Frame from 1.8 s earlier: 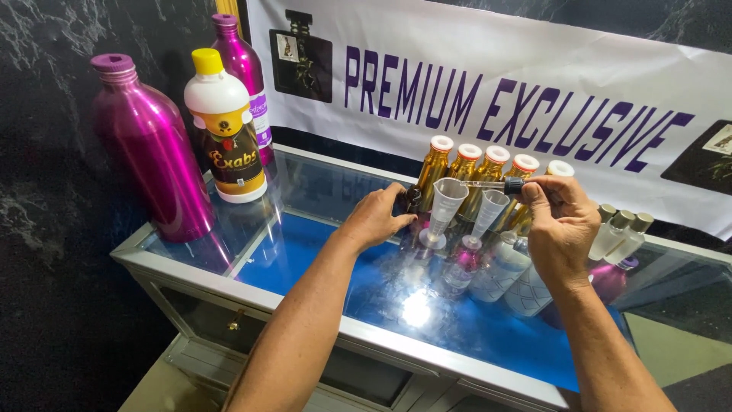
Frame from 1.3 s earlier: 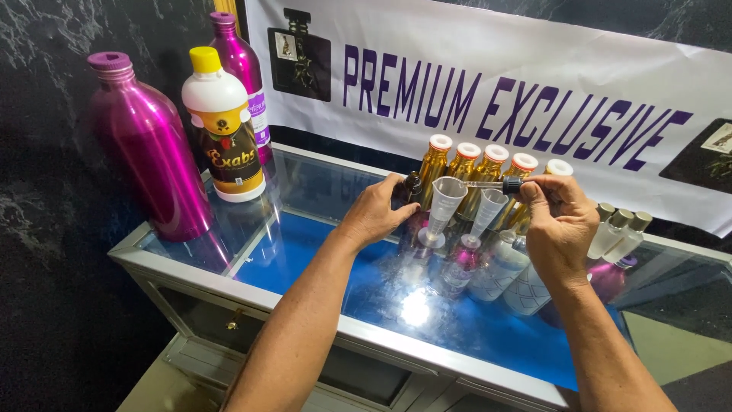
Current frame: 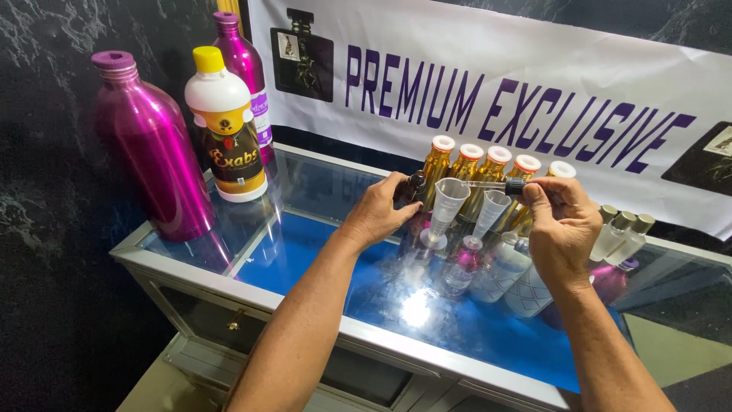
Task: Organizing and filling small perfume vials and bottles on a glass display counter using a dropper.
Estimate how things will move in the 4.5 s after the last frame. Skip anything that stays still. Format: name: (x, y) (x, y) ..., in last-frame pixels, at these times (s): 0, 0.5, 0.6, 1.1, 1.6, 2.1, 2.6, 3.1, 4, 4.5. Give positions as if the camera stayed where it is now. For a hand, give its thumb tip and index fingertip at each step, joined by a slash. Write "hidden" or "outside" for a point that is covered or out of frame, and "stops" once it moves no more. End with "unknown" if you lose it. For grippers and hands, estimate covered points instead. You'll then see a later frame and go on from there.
glass dropper with black cap: (510, 187) (508, 187) (506, 186) (484, 169) (462, 167) (446, 168) (415, 173) (406, 178) stops
left hand: (420, 207)/(411, 187) (420, 205)/(413, 190) (420, 206)/(415, 189) (424, 206)/(417, 182) (423, 206)/(415, 181) (421, 207)/(415, 183) (415, 211)/(404, 192) (409, 213)/(398, 193) (409, 187)/(404, 174) (413, 185)/(404, 169)
right hand: (530, 184)/(531, 181) (528, 189)/(527, 186) (526, 189)/(526, 185) (503, 166)/(503, 164) (478, 162)/(479, 161) (457, 165)/(456, 161) (483, 166)/(477, 147) (445, 245)/(441, 241) (448, 260)/(445, 264) (448, 259)/(445, 262)

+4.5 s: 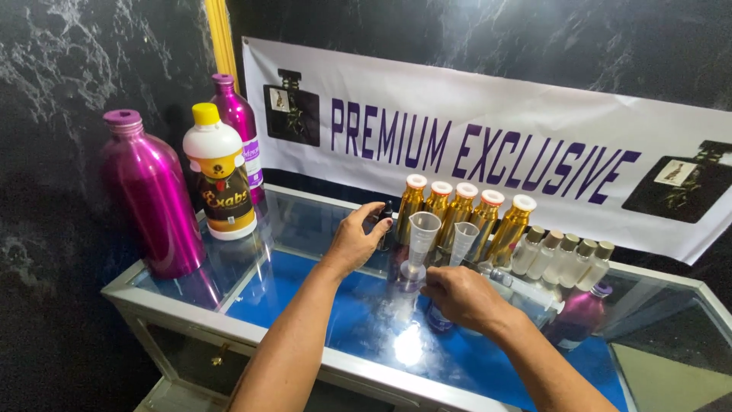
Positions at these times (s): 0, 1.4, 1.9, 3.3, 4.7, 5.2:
left hand: (390, 220)/(383, 206) (391, 219)/(382, 213) (388, 218)/(380, 213) (389, 221)/(383, 213) (385, 250)/(370, 256) (409, 272)/(407, 252)
right hand: (425, 289)/(423, 292) (422, 290)/(410, 279) (425, 287)/(424, 290) (428, 290)/(421, 290) (443, 285)/(438, 288) (448, 280)/(440, 278)

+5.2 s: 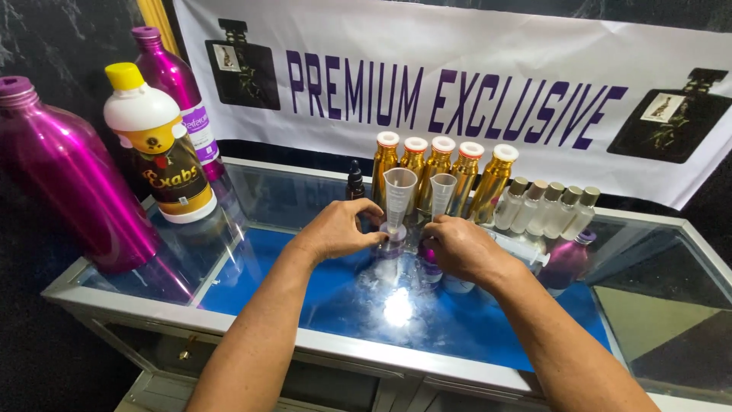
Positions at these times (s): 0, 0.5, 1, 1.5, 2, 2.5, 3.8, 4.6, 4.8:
larger clear conical measuring cup: (397, 200) (398, 199) (397, 198) (398, 209) (401, 217) (415, 212) (417, 216) (418, 213) (416, 220)
left hand: (385, 240)/(382, 218) (398, 229)/(393, 213) (402, 223)/(393, 208) (392, 231)/(398, 210) (389, 233)/(403, 212) (363, 211)/(384, 200) (377, 223)/(367, 228) stops
right hand: (429, 243)/(421, 241) (423, 240)/(409, 233) (428, 215)/(423, 215) (414, 218)/(402, 185) (412, 222)/(402, 194) (425, 211)/(418, 183) stops

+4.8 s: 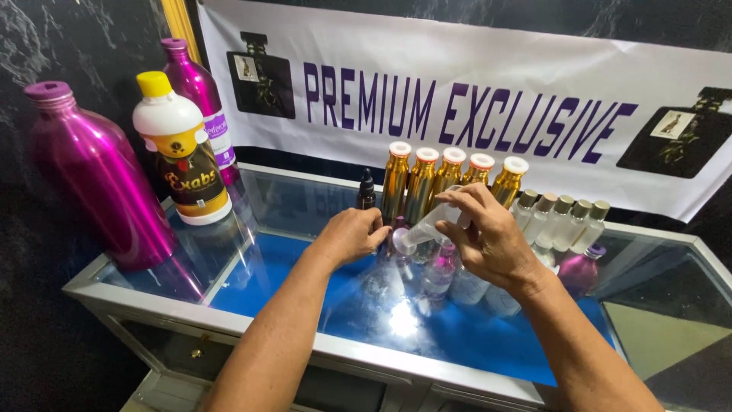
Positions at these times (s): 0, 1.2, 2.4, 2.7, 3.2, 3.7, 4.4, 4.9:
larger clear conical measuring cup: (427, 228) (429, 225) (430, 212) (433, 211) (435, 214) (431, 214) stops
left hand: (386, 231)/(377, 234) (385, 232)/(377, 234) (388, 232)/(376, 239) (385, 232)/(376, 238) (362, 226)/(344, 240) (365, 217)/(350, 224) (377, 227)/(363, 236) (377, 229)/(365, 237)

